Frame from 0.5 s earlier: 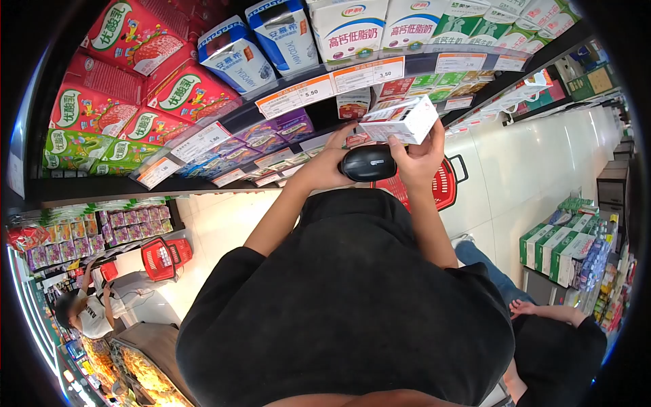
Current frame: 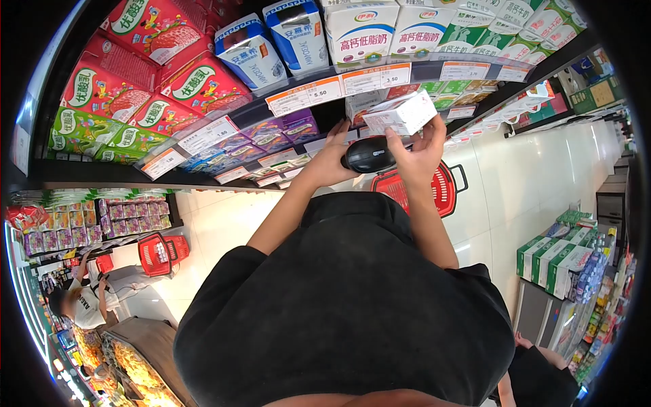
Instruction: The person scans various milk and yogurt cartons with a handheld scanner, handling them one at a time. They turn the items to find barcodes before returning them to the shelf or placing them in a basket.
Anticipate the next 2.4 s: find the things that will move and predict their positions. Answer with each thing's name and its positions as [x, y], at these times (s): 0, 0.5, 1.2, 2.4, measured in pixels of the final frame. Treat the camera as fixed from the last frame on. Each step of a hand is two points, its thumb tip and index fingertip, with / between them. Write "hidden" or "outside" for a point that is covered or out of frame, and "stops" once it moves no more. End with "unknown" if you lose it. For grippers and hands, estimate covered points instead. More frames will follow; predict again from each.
small white and red milk carton: [400, 113] [356, 112] [361, 106] [363, 108]
black handheld barcode scanner: [368, 155] [357, 157] [353, 159] [367, 160]
right hand: [388, 132]/[425, 108] [347, 130]/[379, 98] [341, 109]/[372, 82] [381, 101]/[395, 97]

